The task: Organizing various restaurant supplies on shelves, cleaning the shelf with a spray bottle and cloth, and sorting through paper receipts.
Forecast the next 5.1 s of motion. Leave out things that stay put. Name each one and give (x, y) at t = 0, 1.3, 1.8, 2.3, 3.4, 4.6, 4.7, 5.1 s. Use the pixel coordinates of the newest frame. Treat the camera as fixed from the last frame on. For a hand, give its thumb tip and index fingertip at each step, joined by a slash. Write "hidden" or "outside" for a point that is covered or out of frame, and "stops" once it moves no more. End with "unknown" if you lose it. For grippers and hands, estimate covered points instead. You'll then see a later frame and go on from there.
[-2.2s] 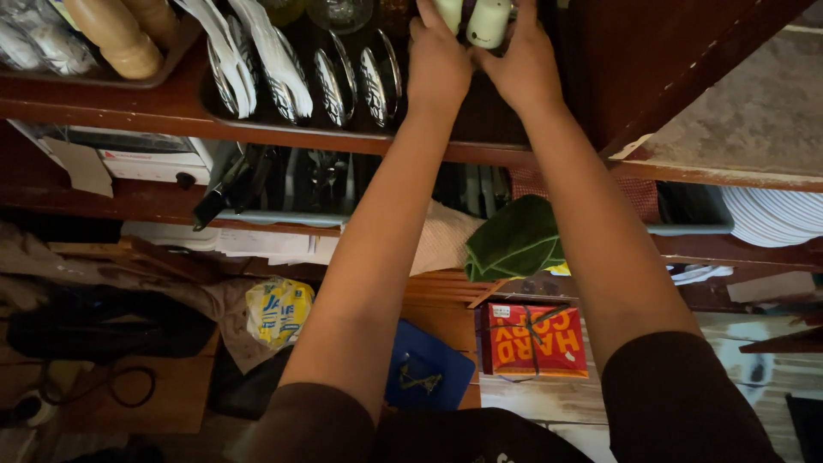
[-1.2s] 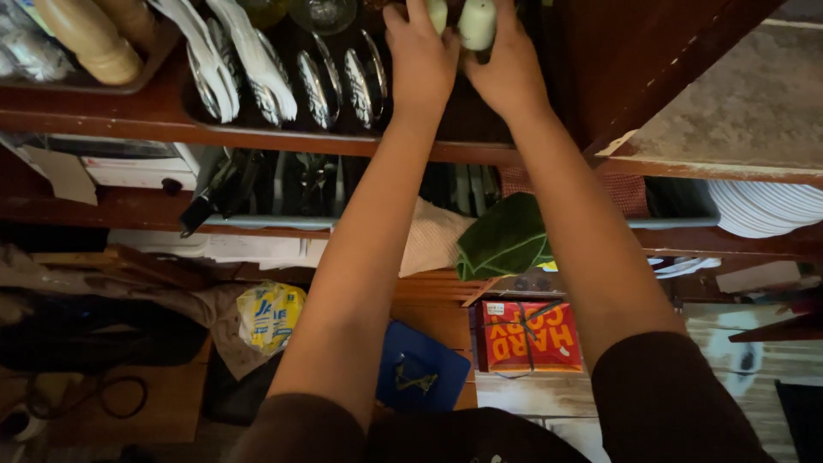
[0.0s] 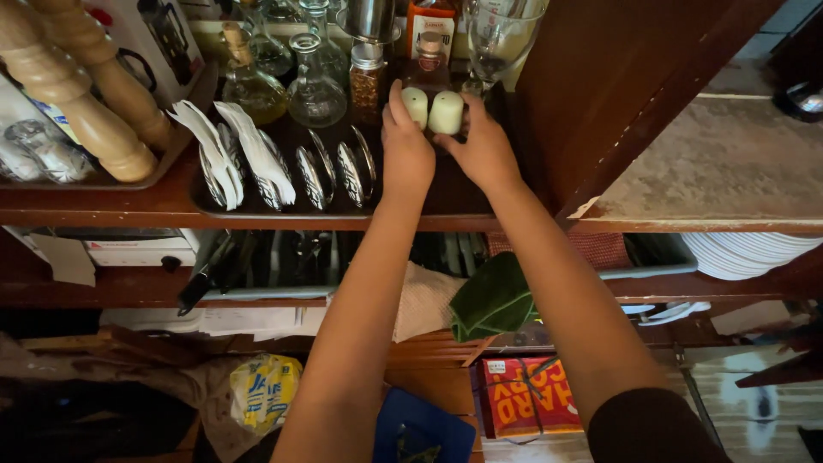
left hand: (423, 132)/(396, 80) (420, 134)/(390, 83) (416, 135)/(386, 90) (424, 142)/(383, 95) (419, 140)/(383, 95) (419, 131)/(390, 72) (413, 161)/(394, 97) (180, 414)/(140, 368)
right hand: (437, 138)/(463, 91) (445, 134)/(454, 78) (445, 132)/(450, 76) (444, 132)/(454, 73) (443, 129)/(460, 78) (460, 96)/(489, 59) (475, 91)/(496, 55) (296, 260)/(290, 245)

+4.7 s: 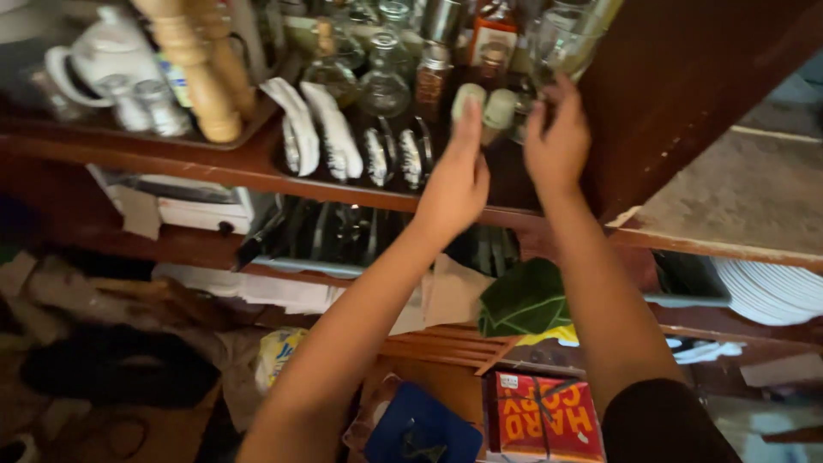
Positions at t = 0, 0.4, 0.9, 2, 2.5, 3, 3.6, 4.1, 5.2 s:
stack of white paper napkins: hidden hidden hidden hidden hidden outside outside outside (57, 458)
left hand: (475, 161)/(470, 99) (248, 355)/(229, 304) outside unknown
right hand: (539, 104)/(563, 73) (374, 229)/(372, 214) outside outside outside outside outside (174, 462)/(176, 428) (276, 400)/(270, 413)

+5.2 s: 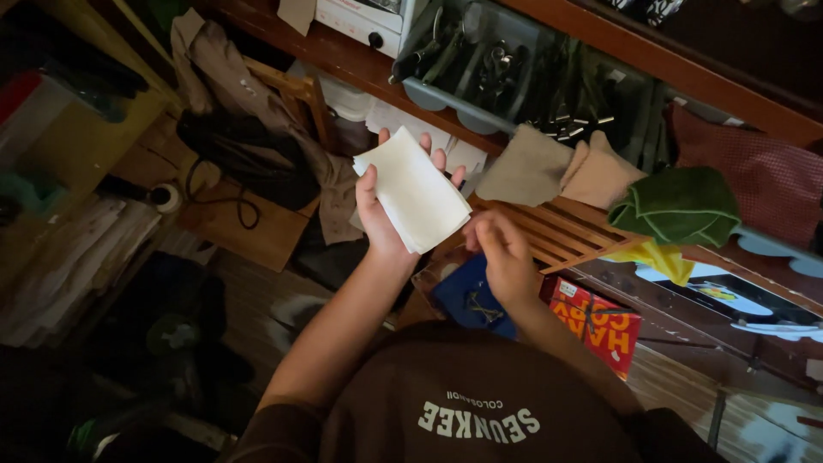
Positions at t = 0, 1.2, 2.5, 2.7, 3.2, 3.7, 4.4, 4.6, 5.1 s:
stack of white paper napkins: (411, 190) (395, 194) (387, 201) (387, 200) (385, 192) (383, 191) (379, 192) stops
left hand: (368, 170)/(384, 127) (355, 182)/(359, 131) (354, 196)/(349, 135) (354, 193)/(349, 135) (349, 177)/(349, 137) (344, 179)/(348, 134) (343, 175)/(344, 133) (346, 176)/(339, 133) (340, 181)/(330, 139)
right hand: (483, 222)/(468, 232) (456, 221)/(452, 194) (454, 213)/(455, 205) (458, 213)/(453, 213) (425, 248)/(426, 223) (428, 241)/(417, 228) (418, 254)/(419, 226) stops

